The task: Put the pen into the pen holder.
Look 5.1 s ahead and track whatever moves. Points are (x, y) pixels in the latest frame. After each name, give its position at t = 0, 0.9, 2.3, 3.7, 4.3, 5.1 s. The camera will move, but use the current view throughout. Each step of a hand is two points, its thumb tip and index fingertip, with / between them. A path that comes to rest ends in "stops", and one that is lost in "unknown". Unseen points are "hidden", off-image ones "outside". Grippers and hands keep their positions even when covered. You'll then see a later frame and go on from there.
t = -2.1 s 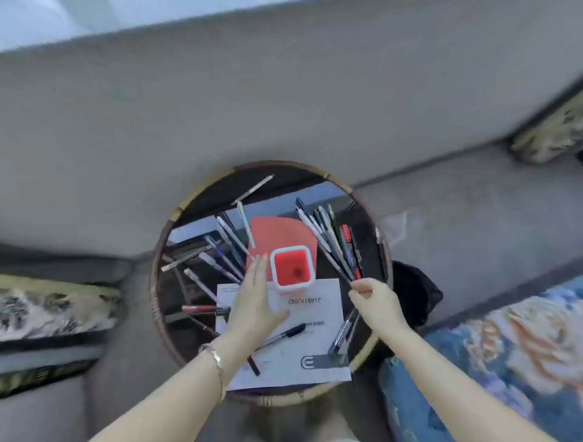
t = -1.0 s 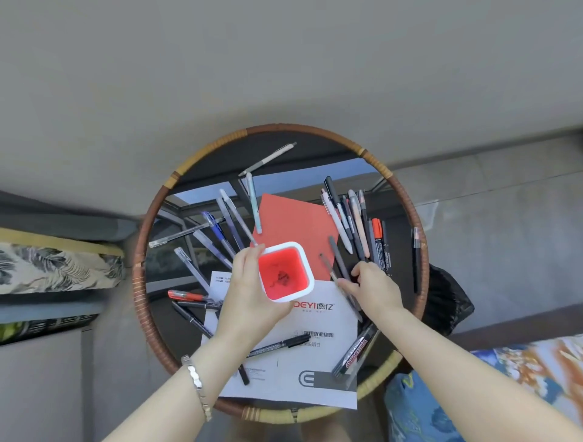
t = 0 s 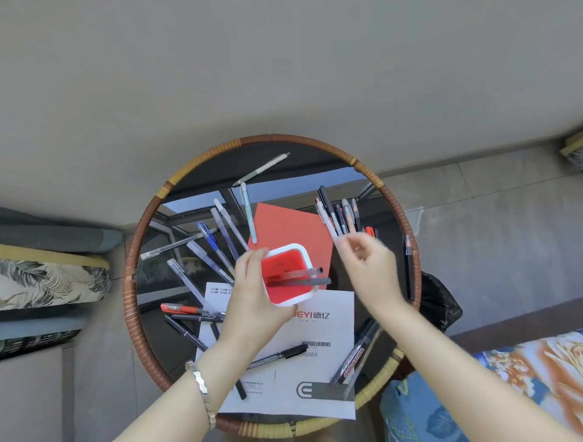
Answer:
white and red pen holder: (288, 275) (281, 272) (305, 273) (307, 298) (306, 298) (282, 291)
bunch of white and black pens: (328, 215) (358, 202) (321, 297) (321, 297) hidden hidden
peach and dark pen bunch: (350, 217) (350, 217) (363, 235) (308, 275) stops
thick black marker: (354, 355) (354, 355) (354, 355) (377, 343) (343, 296) (302, 298)
clear pen with gray cap: (363, 362) (363, 362) (363, 362) (382, 335) (355, 275) (303, 286)
left hand: (299, 301)/(275, 248) (290, 297)/(270, 246) (315, 302)/(293, 243) (312, 328)/(292, 269) (317, 323)/(299, 270) (312, 306)/(275, 247)
right hand: (336, 238)/(331, 235) (339, 212)/(342, 207) (353, 244)/(358, 245) (379, 322)/(390, 333) (348, 271)/(345, 274) (299, 287)/(296, 277)

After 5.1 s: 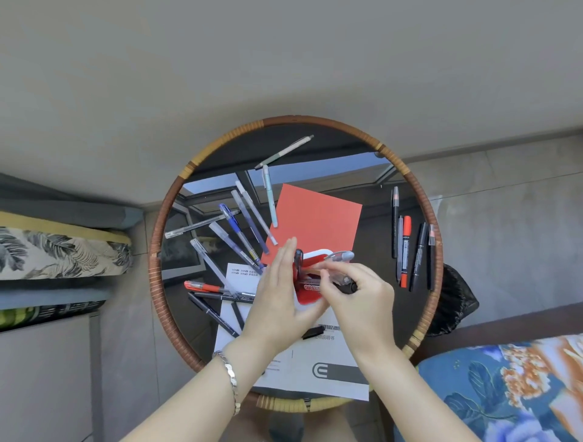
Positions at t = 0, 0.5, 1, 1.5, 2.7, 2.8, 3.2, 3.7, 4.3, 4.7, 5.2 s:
white and red pen holder: (312, 277) (311, 289) (311, 289) (311, 289) (313, 280) (313, 279) (319, 280) (319, 280) (315, 279) (311, 279) (319, 280)
thick black marker: (326, 284) (332, 286) (339, 289) (339, 289) hidden hidden hidden hidden hidden hidden hidden
clear pen with gray cap: (328, 272) (335, 274) (361, 237) (367, 249) hidden hidden hidden hidden hidden hidden hidden
red marker and slim pen: (404, 251) (404, 251) (404, 251) (404, 251) (404, 251) (404, 251) (404, 251) (404, 249) (344, 287) (337, 289) (328, 292)
left hand: (336, 293)/(300, 232) (313, 263)/(318, 264) (336, 253)/(341, 246) (349, 261)/(350, 264) (321, 302)/(309, 250) (322, 305)/(310, 247) (317, 305)/(309, 247) (319, 306)/(308, 247) (336, 305)/(307, 243) (325, 301)/(301, 242) (318, 306)/(305, 249)
right hand: (323, 273)/(320, 263) (318, 269)/(315, 258) (364, 224)/(351, 226) (362, 237)/(368, 229) (313, 293)/(312, 277) (312, 292)/(310, 282) (411, 248)/(418, 238) (393, 244)/(396, 250) (328, 263)/(319, 275) (309, 288)/(302, 262) (414, 249)/(438, 244)

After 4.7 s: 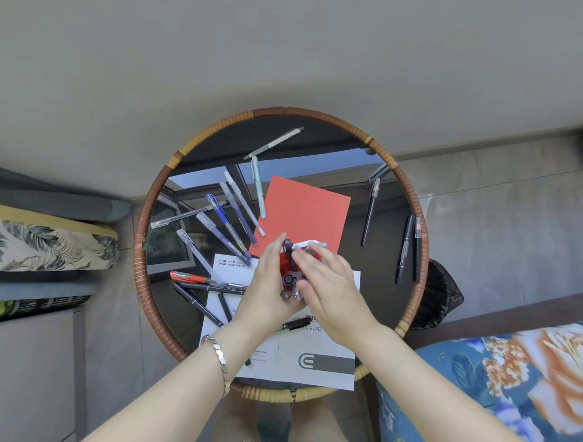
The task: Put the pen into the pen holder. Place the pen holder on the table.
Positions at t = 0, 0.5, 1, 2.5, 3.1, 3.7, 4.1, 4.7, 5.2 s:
white and red pen holder: (297, 267) (304, 268) (313, 264) (305, 265) (302, 268) (279, 282) (281, 294) (306, 284) (311, 268)
black pen with clear cap: (370, 211) (370, 211) (370, 211) (400, 223) hidden hidden hidden hidden hidden
red and black pen pair: (209, 283) (209, 283) (209, 283) (209, 283) (209, 283) (209, 283) (209, 283) (220, 286) (267, 274)
left hand: (310, 289)/(288, 231) (304, 295)/(292, 238) (330, 301)/(316, 219) (306, 292)/(300, 232) (309, 292)/(292, 224) (275, 309)/(266, 221) (266, 327)/(250, 236) (206, 289)/(206, 280) (252, 286)/(255, 272)
right hand: (293, 274)/(289, 251) (400, 241)/(423, 236) (388, 240)/(399, 228) (394, 226)/(406, 217) (313, 256)/(311, 233) (284, 322)/(281, 231) (285, 329)/(279, 245) (298, 313)/(322, 237) (297, 297)/(330, 230)

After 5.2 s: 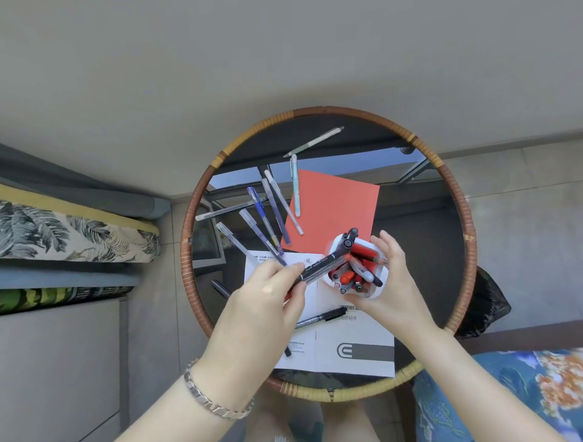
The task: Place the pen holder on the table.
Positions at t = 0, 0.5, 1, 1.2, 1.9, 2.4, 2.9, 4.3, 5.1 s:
white and red pen holder: (355, 267) (359, 269) (360, 268) (362, 274) (353, 281) (352, 279) (360, 283) (361, 284) (363, 271)
red and black pen pair: (314, 272) (337, 266) (346, 267) hidden hidden hidden hidden hidden hidden
two slim black pens: (228, 293) (228, 293) (228, 293) (228, 293) (251, 314) (253, 305) (331, 272) (371, 259) (382, 278)
left hand: (303, 282)/(304, 269) (316, 303)/(324, 294) (353, 278)/(358, 262) (329, 261)/(345, 240) (262, 317)/(249, 305) (257, 296)/(256, 297) (348, 246)/(354, 246) (353, 244)/(354, 261) (357, 268)/(367, 261)
right hand: (341, 296)/(375, 229) (344, 294)/(369, 236) (344, 295)/(365, 242) (345, 302)/(363, 247) (348, 310)/(362, 254) (350, 310)/(362, 256) (346, 307)/(365, 254) (349, 310)/(368, 253) (352, 298)/(375, 243)

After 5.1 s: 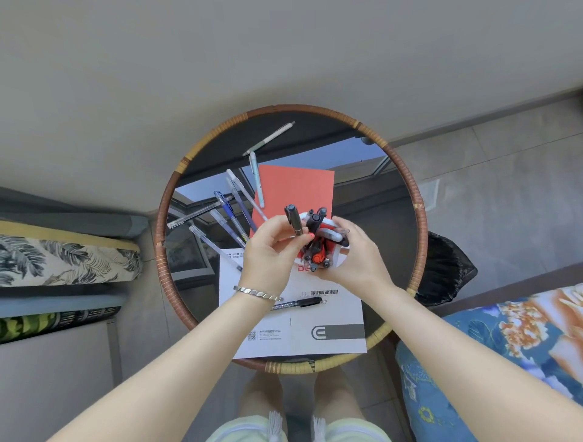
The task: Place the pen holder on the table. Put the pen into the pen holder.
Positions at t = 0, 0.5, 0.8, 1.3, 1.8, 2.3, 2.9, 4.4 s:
white and red pen holder: (319, 243) (290, 220) stops
two slim black pens: (295, 221) (258, 215) (269, 210) hidden hidden hidden hidden hidden
thin black marker: (294, 303) (294, 303) (294, 303) (294, 303) (289, 311) (236, 274) (262, 218) hidden
blue and clear pen pair: (230, 222) (230, 222) (230, 222) (230, 222) (230, 222) (230, 222) (230, 222) (222, 173)
left hand: (306, 237)/(309, 226) (270, 218)/(271, 212) (279, 218)/(279, 214) (294, 229)/(309, 212) (272, 309)/(265, 294) (239, 281)/(247, 280) (272, 222)/(270, 205) (260, 166)/(253, 166)
right hand: (310, 268)/(327, 217) (283, 242)/(299, 198) (284, 244)/(297, 198) (285, 243)/(294, 201) (285, 249)/(298, 199) stops

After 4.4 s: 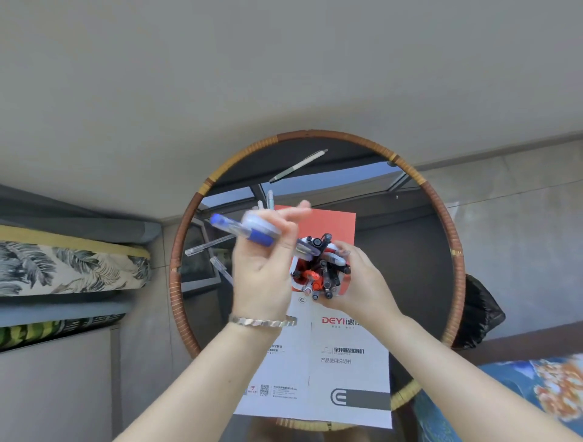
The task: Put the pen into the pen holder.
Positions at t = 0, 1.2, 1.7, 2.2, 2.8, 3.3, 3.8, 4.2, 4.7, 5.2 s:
blue and clear pen pair: (262, 233) hidden (292, 263) stops
translucent gel pen: (222, 271) (222, 271) (235, 283) (260, 225) (272, 241) hidden hidden hidden hidden hidden
translucent gray pen: (259, 242) (259, 242) (259, 242) (269, 239) (280, 241) hidden hidden hidden hidden hidden
clear pen with dark tip: (212, 243) (212, 243) (212, 243) (212, 243) (212, 243) (212, 243) (212, 243) (212, 243) (257, 261) (263, 229)
left hand: (303, 221)/(299, 229) (312, 258)/(326, 232) (233, 270)/(224, 269) (273, 229)/(258, 227) (304, 231)/(314, 233) (315, 253)/(326, 228) (337, 284)/(333, 254) (235, 239)/(234, 213) (254, 243)/(259, 239) (280, 236)/(275, 233)

